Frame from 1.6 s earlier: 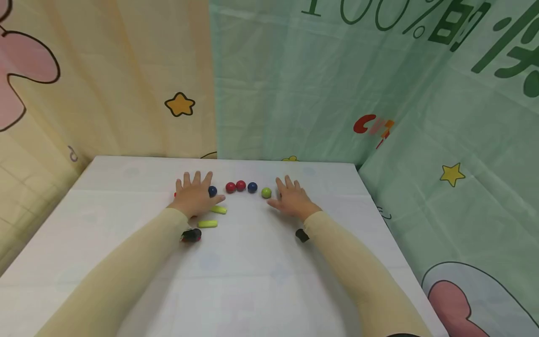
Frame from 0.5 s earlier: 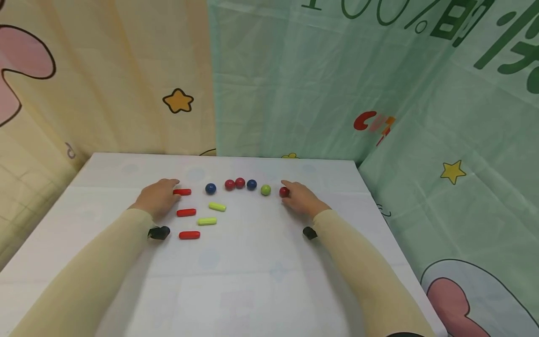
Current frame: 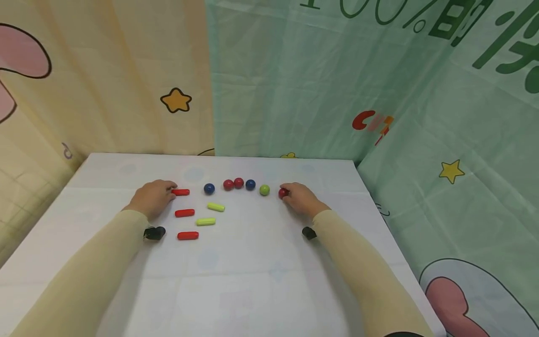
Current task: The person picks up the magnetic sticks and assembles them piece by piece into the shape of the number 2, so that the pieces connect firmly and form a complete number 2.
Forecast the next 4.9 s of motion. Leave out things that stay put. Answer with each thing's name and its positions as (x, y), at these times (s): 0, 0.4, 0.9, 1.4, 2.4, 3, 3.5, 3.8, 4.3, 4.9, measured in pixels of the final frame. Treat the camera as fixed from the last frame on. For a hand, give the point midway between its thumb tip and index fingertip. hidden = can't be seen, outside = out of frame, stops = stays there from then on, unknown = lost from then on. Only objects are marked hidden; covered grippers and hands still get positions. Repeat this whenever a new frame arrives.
red magnetic stick: (180, 192) (180, 192) (180, 191) (193, 191) (231, 195) (247, 197) (256, 200) stops
red magnetic ball: (283, 193) (283, 194) (284, 195) (283, 195) (279, 197) (277, 197) (274, 198) stops
left hand: (172, 194) (172, 195) (171, 194) (185, 195) (224, 197) (240, 199) (250, 201) stops
right hand: (280, 193) (280, 194) (280, 195) (280, 197) (276, 198) (274, 199) (271, 200) stops

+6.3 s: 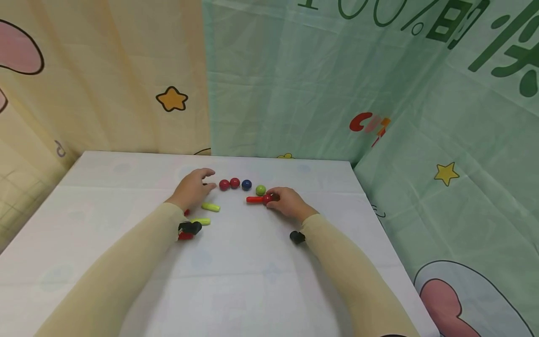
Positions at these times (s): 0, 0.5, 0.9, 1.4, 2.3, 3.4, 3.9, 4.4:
blue magnetic ball: (205, 188) (205, 188) (205, 189) (204, 188) (206, 189) (229, 195) (237, 198) (241, 200)
left hand: (212, 180) (203, 185) (202, 187) (203, 187) (204, 188) (228, 196) (236, 199) (240, 201)

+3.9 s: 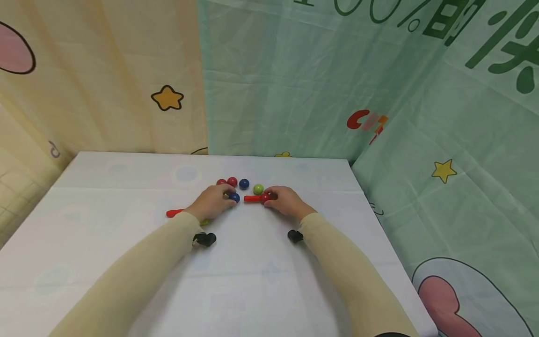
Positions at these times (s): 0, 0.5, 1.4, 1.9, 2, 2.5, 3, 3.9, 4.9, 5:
left hand: (233, 199) (238, 201) (238, 198) (237, 197) (237, 197) (237, 196) (232, 194) (205, 206) stops

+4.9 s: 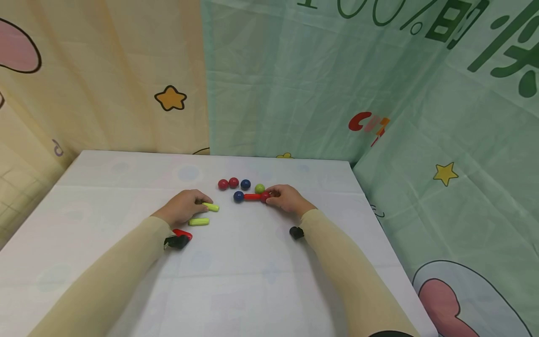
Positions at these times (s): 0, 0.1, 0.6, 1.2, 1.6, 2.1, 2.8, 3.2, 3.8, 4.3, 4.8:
lime green magnetic stick: (211, 207) (210, 207) (211, 207) (211, 206) (215, 200) (227, 203) (244, 209) (249, 210) (255, 207) stops
left hand: (206, 207) (206, 208) (207, 208) (207, 207) (212, 203) (225, 206) (243, 211) (247, 211) (252, 208) (255, 208) (258, 209)

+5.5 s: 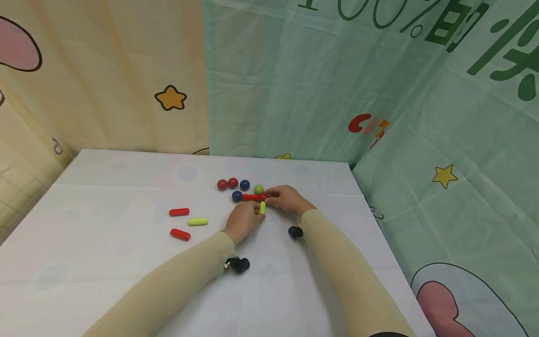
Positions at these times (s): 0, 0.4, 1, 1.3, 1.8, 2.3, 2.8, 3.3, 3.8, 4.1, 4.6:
left hand: (260, 214) (262, 215) (262, 216) (260, 212) (241, 194) (221, 183) stops

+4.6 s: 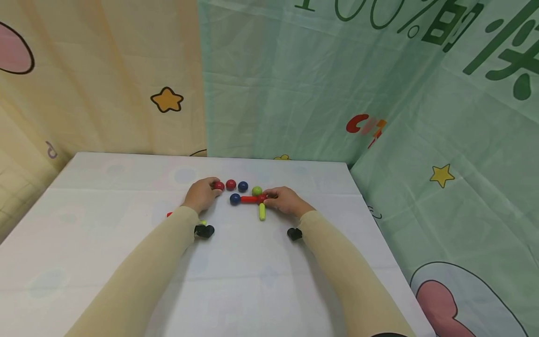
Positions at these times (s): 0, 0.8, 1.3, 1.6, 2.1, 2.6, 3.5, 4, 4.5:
red magnetic ball: (219, 186) (214, 192) (221, 199) (230, 207) (242, 215) (249, 219) (259, 220) stops
left hand: (217, 187) (212, 192) (220, 200) (230, 208) (242, 217) (248, 221) (259, 223) stops

